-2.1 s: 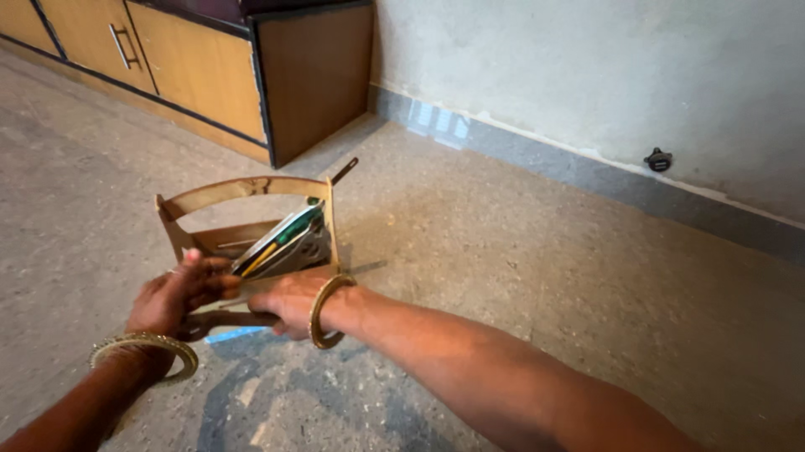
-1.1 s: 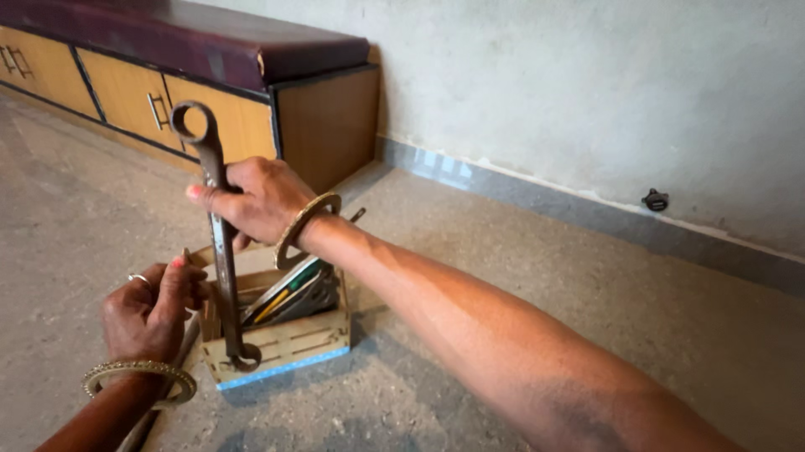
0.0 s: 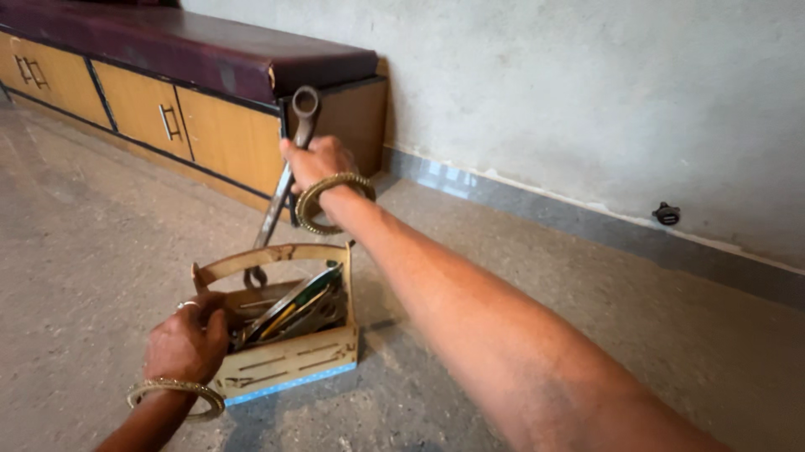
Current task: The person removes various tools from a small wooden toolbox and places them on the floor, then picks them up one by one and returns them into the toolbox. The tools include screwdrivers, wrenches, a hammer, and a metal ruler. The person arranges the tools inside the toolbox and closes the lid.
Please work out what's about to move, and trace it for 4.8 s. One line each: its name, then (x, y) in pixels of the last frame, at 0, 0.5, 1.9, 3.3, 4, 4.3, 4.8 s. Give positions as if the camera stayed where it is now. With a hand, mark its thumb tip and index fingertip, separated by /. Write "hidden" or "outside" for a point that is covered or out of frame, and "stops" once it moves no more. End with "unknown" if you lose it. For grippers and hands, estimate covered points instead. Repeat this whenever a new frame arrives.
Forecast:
dark double-ended ring spanner: (282, 188) (269, 250) (333, 258) (297, 287) stops
long pointed iron chisel: (178, 406) (178, 406) (178, 406) (178, 406) (174, 387) (186, 406) (208, 420)
left hand: (221, 312)/(220, 298) (248, 312)/(239, 272) (271, 323)/(277, 300) (207, 371)/(199, 356) outside outside outside
right hand: (281, 142)/(292, 166) (279, 207)/(290, 215) (340, 205)/(359, 221) (218, 347)/(223, 338) (189, 411)/(210, 408) (220, 412)/(233, 407) outside/(265, 428)

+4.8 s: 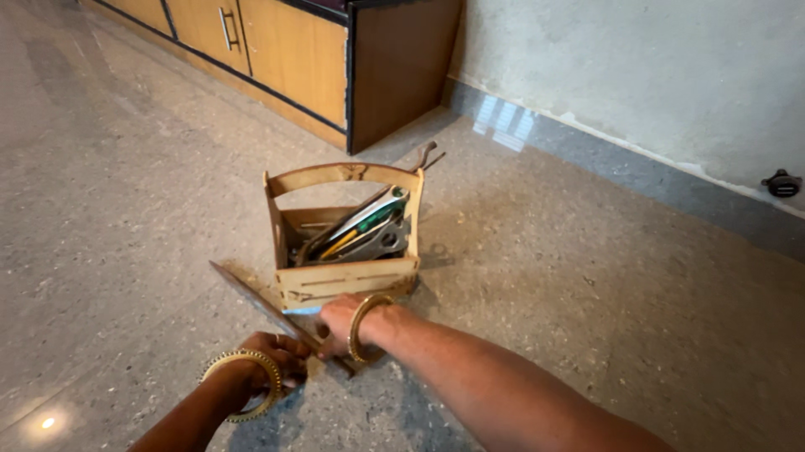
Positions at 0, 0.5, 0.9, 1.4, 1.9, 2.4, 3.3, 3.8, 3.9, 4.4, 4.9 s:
long pointed iron chisel: (282, 319) (276, 309) (277, 288) (288, 237) (295, 191) (299, 126) (383, 47) (366, 149) (360, 160) (355, 180) (376, 177)
left hand: (304, 364)/(307, 356) (288, 349)/(276, 334) (276, 316)/(251, 292) (282, 268)/(269, 250) (308, 225)/(286, 212) (310, 167)/(287, 142) (282, 154)/(287, 159) (247, 176)/(241, 165) (253, 183)/(244, 174) (331, 222)/(327, 189) (351, 215)/(344, 188)
right hand: (324, 357)/(325, 334) (320, 358)/(326, 347) (306, 304)/(328, 294) (291, 223)/(304, 207) (247, 86)/(282, 78) (257, 20)/(274, 23) outside (386, 69)/(390, 74) (382, 87)/(385, 91) (389, 113)/(394, 130) (408, 138)/(415, 147)

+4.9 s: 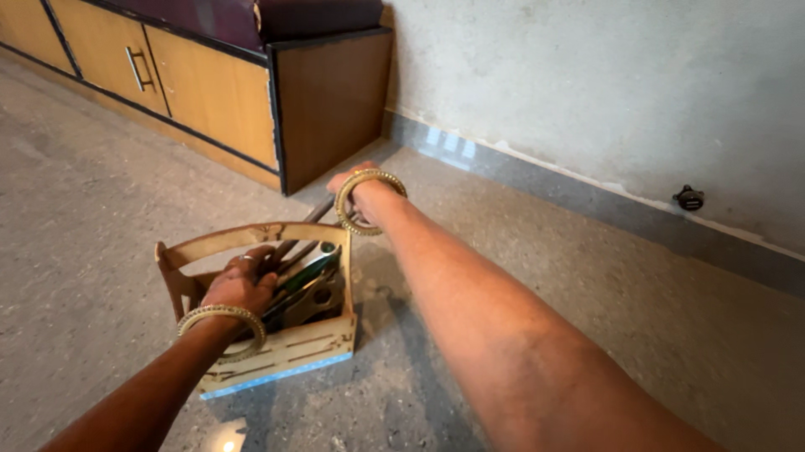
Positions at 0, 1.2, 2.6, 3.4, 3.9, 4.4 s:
long pointed iron chisel: (298, 234) (311, 253) (307, 254) stops
silver combination wrench: (299, 266) (299, 266) hidden hidden (321, 289) (285, 310)
left hand: (274, 276)/(266, 246) (246, 282)/(249, 276) (245, 323)/(239, 301) (244, 360)/(249, 333) (245, 352)/(244, 340) (244, 360)/(251, 338)
right hand: (333, 188)/(343, 196) (355, 197)/(362, 193) (307, 299)/(285, 293) (253, 306)/(245, 299) (223, 303)/(222, 289) (244, 304)/(233, 306)

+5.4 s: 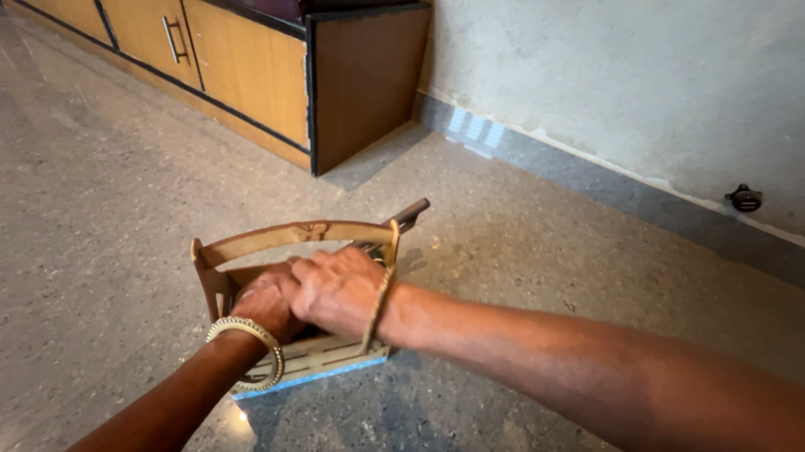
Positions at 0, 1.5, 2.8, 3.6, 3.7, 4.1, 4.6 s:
silver combination wrench: hidden (332, 268) (330, 290) (341, 262) (344, 256) (370, 152) (359, 116)
left hand: (310, 298)/(305, 276) (307, 296)/(304, 264) (349, 267)/(353, 264) (325, 264)/(321, 256) (325, 260)/(318, 250) (322, 225)/(314, 213) (240, 205)/(243, 191)
right hand: (309, 285)/(300, 272) (320, 300)/(331, 290) (371, 248)/(368, 259) (365, 222)/(361, 249) (381, 194)/(383, 222) (432, 52)/(425, 111) (434, 58)/(416, 95)

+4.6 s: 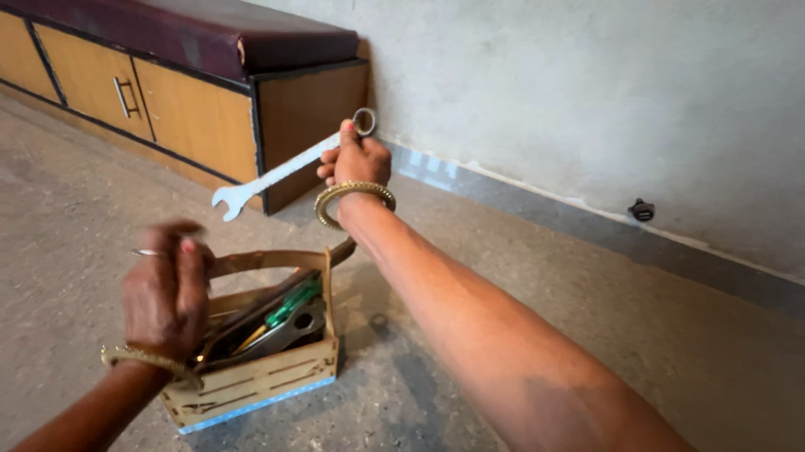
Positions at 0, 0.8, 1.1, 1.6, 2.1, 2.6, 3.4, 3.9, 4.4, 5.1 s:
silver combination wrench: (292, 166) (247, 274) (266, 280) (294, 278) (289, 279) hidden hidden (244, 309) (260, 280) (260, 278)
left hand: (189, 241)/(193, 231) (209, 283)/(235, 300) (250, 317)/(234, 315) (223, 322)/(222, 318) (224, 330)/(230, 316) (283, 333)/(246, 323) (230, 332)/(226, 326) (230, 338)/(223, 332) (236, 338)/(212, 313) (240, 342)/(246, 339)
right hand: (348, 121)/(337, 148) (262, 243)/(274, 248) (276, 244)/(294, 248) (317, 249)/(328, 241) (277, 207)/(283, 207) (252, 275)/(273, 274) (271, 311)/(269, 304) (276, 313)/(265, 305) (269, 310)/(261, 300) (282, 317)/(274, 313)

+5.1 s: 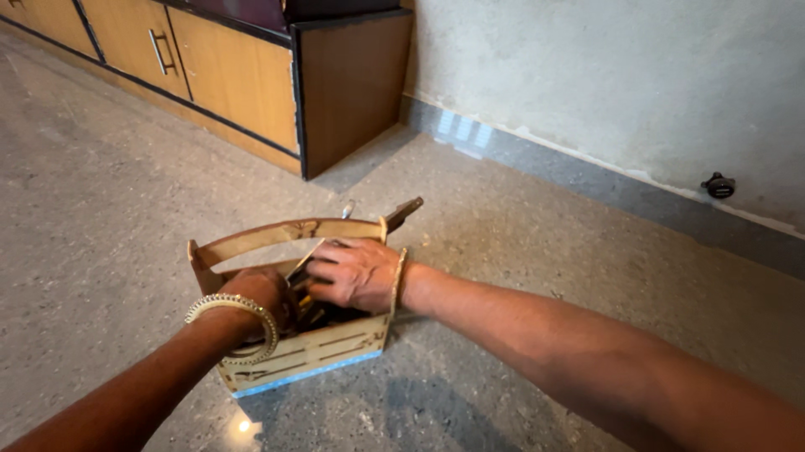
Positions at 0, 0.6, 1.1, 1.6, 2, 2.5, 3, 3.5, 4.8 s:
flat grey multi-spanner plate: (341, 303) (341, 303) hidden hidden hidden (305, 290) (283, 291) (266, 268) (277, 270)
left hand: (285, 317)/(291, 313) (267, 304)/(293, 287) (297, 324)/(288, 308) (305, 325)/(307, 315) (322, 297)/(322, 294) (312, 293)/(303, 278) (271, 293)/(268, 271) (259, 271)/(252, 258) (270, 280)/(260, 264)
right hand: (331, 295)/(322, 290) (343, 267)/(347, 273) (331, 289)/(328, 286) (340, 286)/(337, 284) (327, 269)/(314, 269) (326, 251)/(325, 234) (325, 224)/(343, 250) (314, 312)/(313, 304) (338, 301)/(343, 295)

